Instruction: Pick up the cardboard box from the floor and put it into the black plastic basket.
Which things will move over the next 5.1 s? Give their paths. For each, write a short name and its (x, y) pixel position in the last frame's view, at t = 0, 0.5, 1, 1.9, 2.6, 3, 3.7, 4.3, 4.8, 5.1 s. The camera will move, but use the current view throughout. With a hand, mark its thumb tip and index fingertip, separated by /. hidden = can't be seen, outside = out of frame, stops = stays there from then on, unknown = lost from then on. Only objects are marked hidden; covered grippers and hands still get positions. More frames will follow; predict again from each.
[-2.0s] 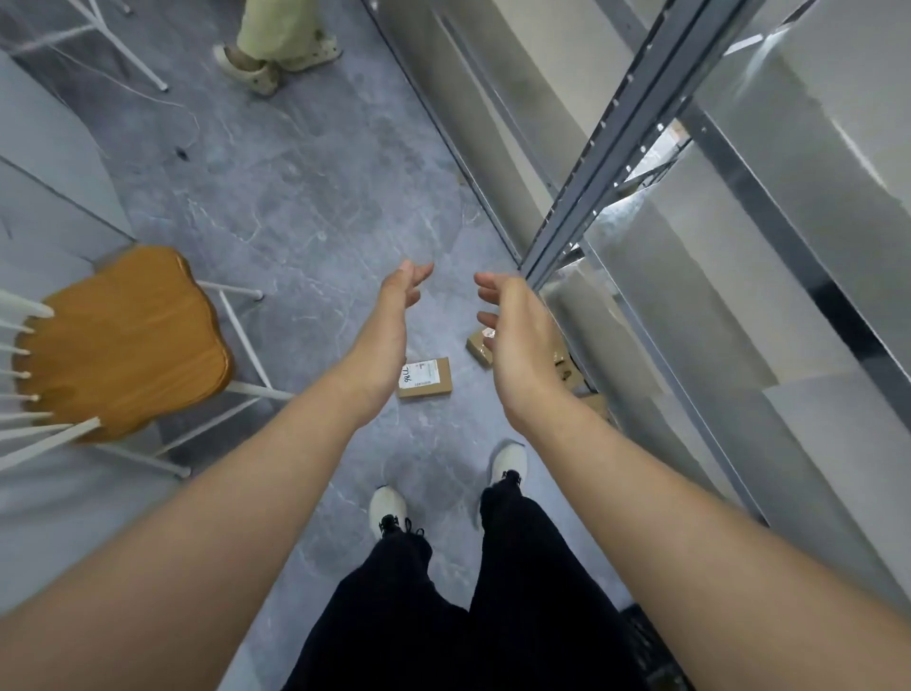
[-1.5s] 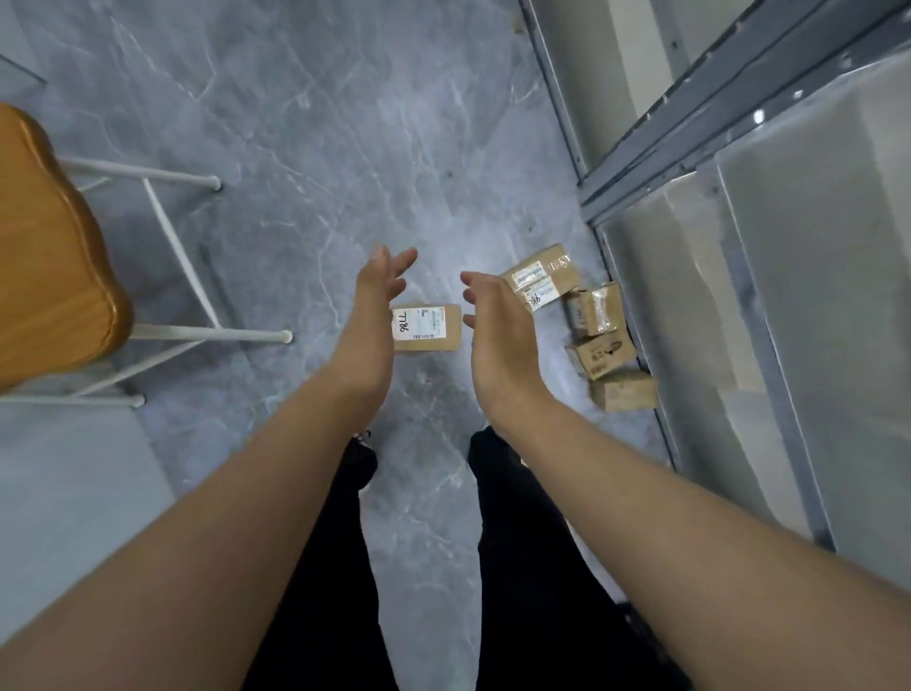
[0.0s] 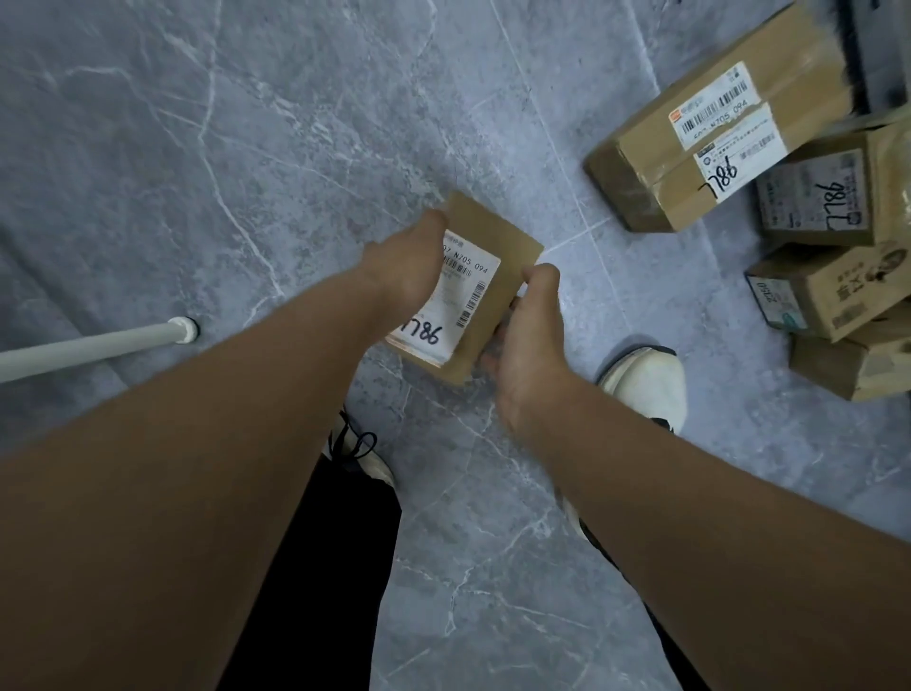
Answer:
flat cardboard box marked 7786: (458, 289) (471, 195) hidden hidden hidden hidden hidden hidden hidden hidden
left hand: (438, 203)/(462, 265) (350, 79)/(440, 144) unknown
right hand: (520, 265)/(477, 276) (596, 102)/(536, 104) unknown

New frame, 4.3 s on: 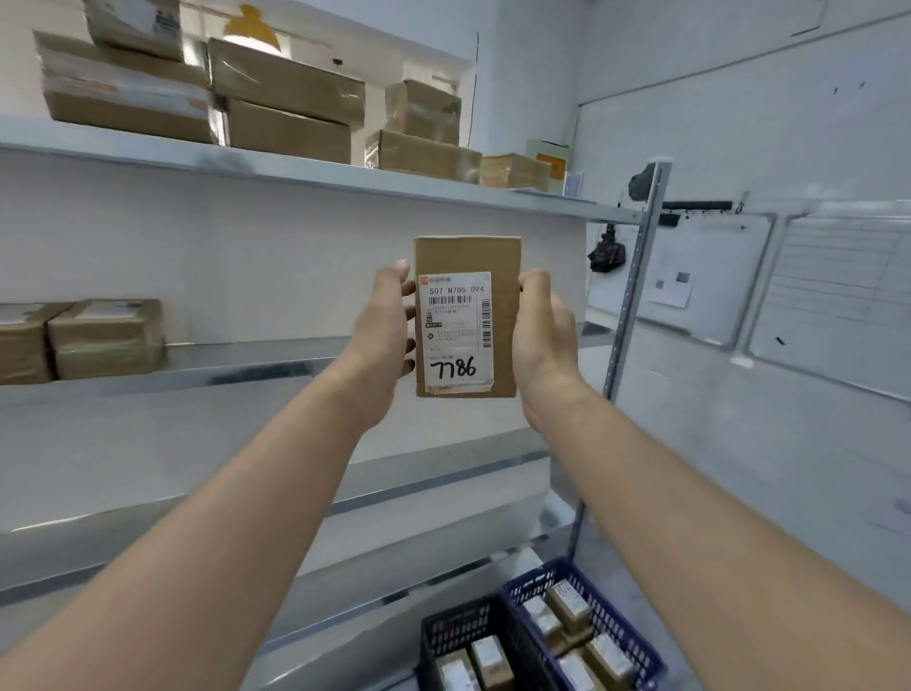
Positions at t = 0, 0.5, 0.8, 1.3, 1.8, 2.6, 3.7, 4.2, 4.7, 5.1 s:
flat cardboard box marked 7786: (467, 316) (514, 368) (492, 374) (486, 383) (517, 413) (496, 544) (493, 686) outside outside outside
left hand: (400, 261)/(439, 284) (459, 329)/(481, 348) (450, 343)/(471, 362) (452, 363)/(467, 376) (480, 403)/(491, 411) (467, 536)/(481, 541) (475, 665)/(482, 680) outside outside outside
right hand: (527, 274)/(498, 303) (549, 340)/(526, 358) (519, 351)/(507, 362) (512, 362)/(499, 374) (527, 395)/(515, 408) (509, 524)/(499, 541) (505, 667)/(500, 683) outside outside outside

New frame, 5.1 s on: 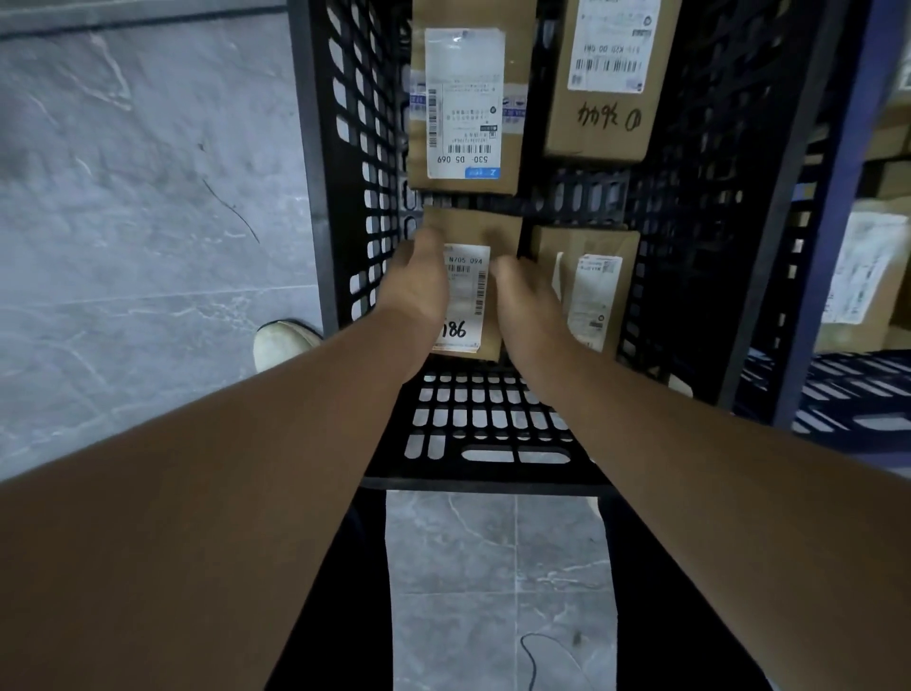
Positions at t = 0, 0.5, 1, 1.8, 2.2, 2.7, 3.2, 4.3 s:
left hand: (431, 229)/(459, 252) (441, 58)/(509, 128) unknown
right hand: (498, 256)/(480, 276) (529, 100)/(473, 142) unknown

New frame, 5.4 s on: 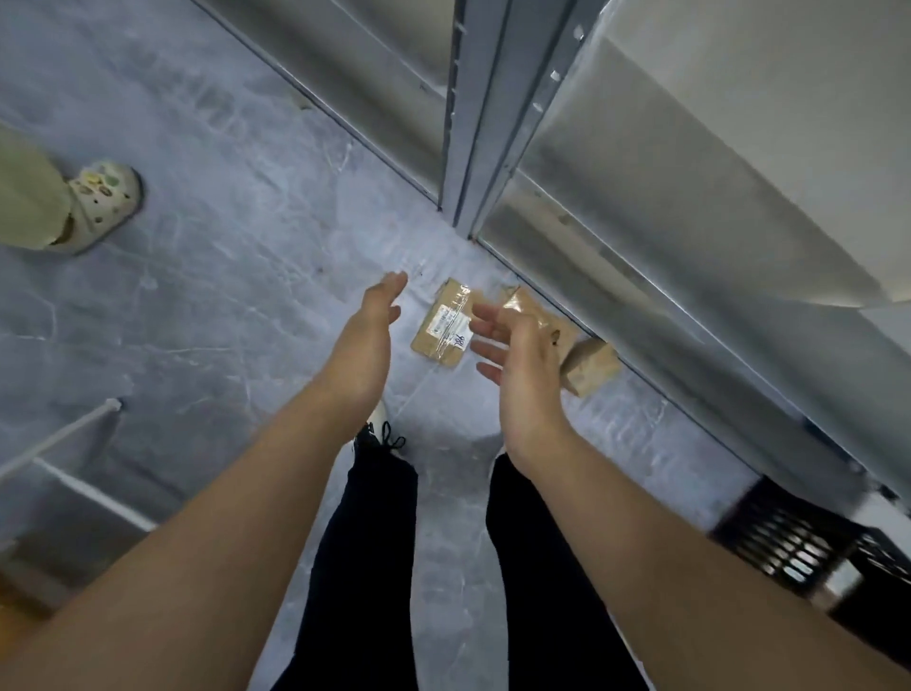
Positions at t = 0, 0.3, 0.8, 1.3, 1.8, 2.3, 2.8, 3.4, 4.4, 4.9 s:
taped cardboard box with split label: (448, 323) (448, 323) (456, 321) (451, 322) (427, 302) (421, 258) (401, 214) hidden hidden hidden
left hand: (404, 262)/(407, 267) (423, 294)/(433, 299) (442, 302)/(450, 312) (430, 294)/(445, 313) (400, 272)/(413, 290) (358, 217)/(385, 233) (189, 89)/(259, 94) unknown
right hand: (509, 307)/(470, 307) (484, 325)/(461, 320) (480, 332)/(471, 334) (467, 317)/(448, 325) (454, 293)/(431, 305) (477, 243)/(436, 260) (521, 183)/(435, 183) unknown

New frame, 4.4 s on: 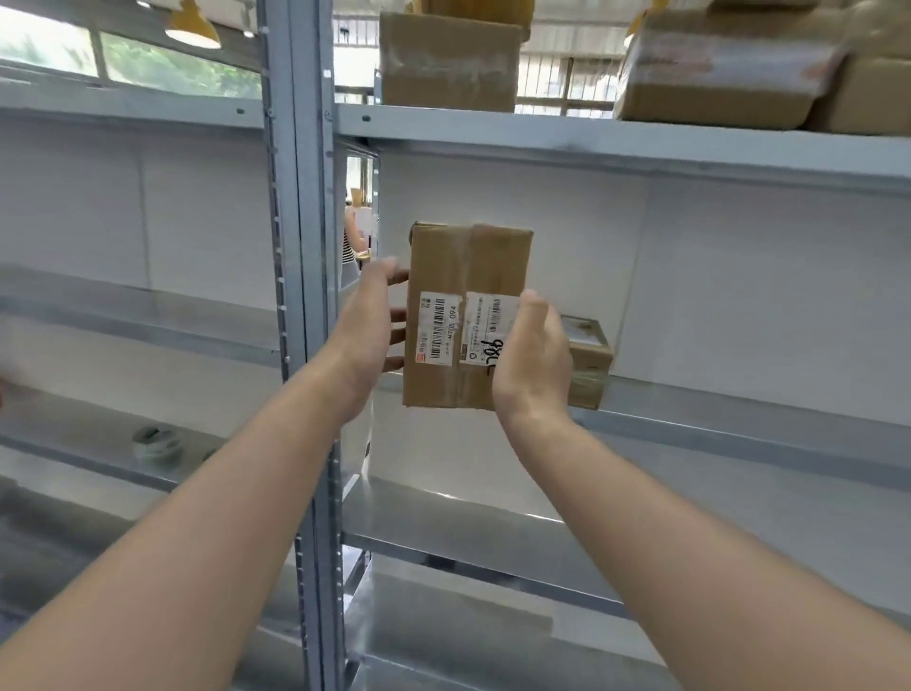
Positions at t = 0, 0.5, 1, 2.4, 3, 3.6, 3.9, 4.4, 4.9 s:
taped cardboard box with split label: (465, 315) (591, 257) (881, 383) outside outside outside outside outside outside
left hand: (395, 252)/(431, 272) (513, 181)/(551, 207) (752, 257)/(833, 300) outside outside outside outside outside outside
right hand: (539, 290)/(502, 314) (690, 229)/(645, 255) outside outside outside outside outside outside outside

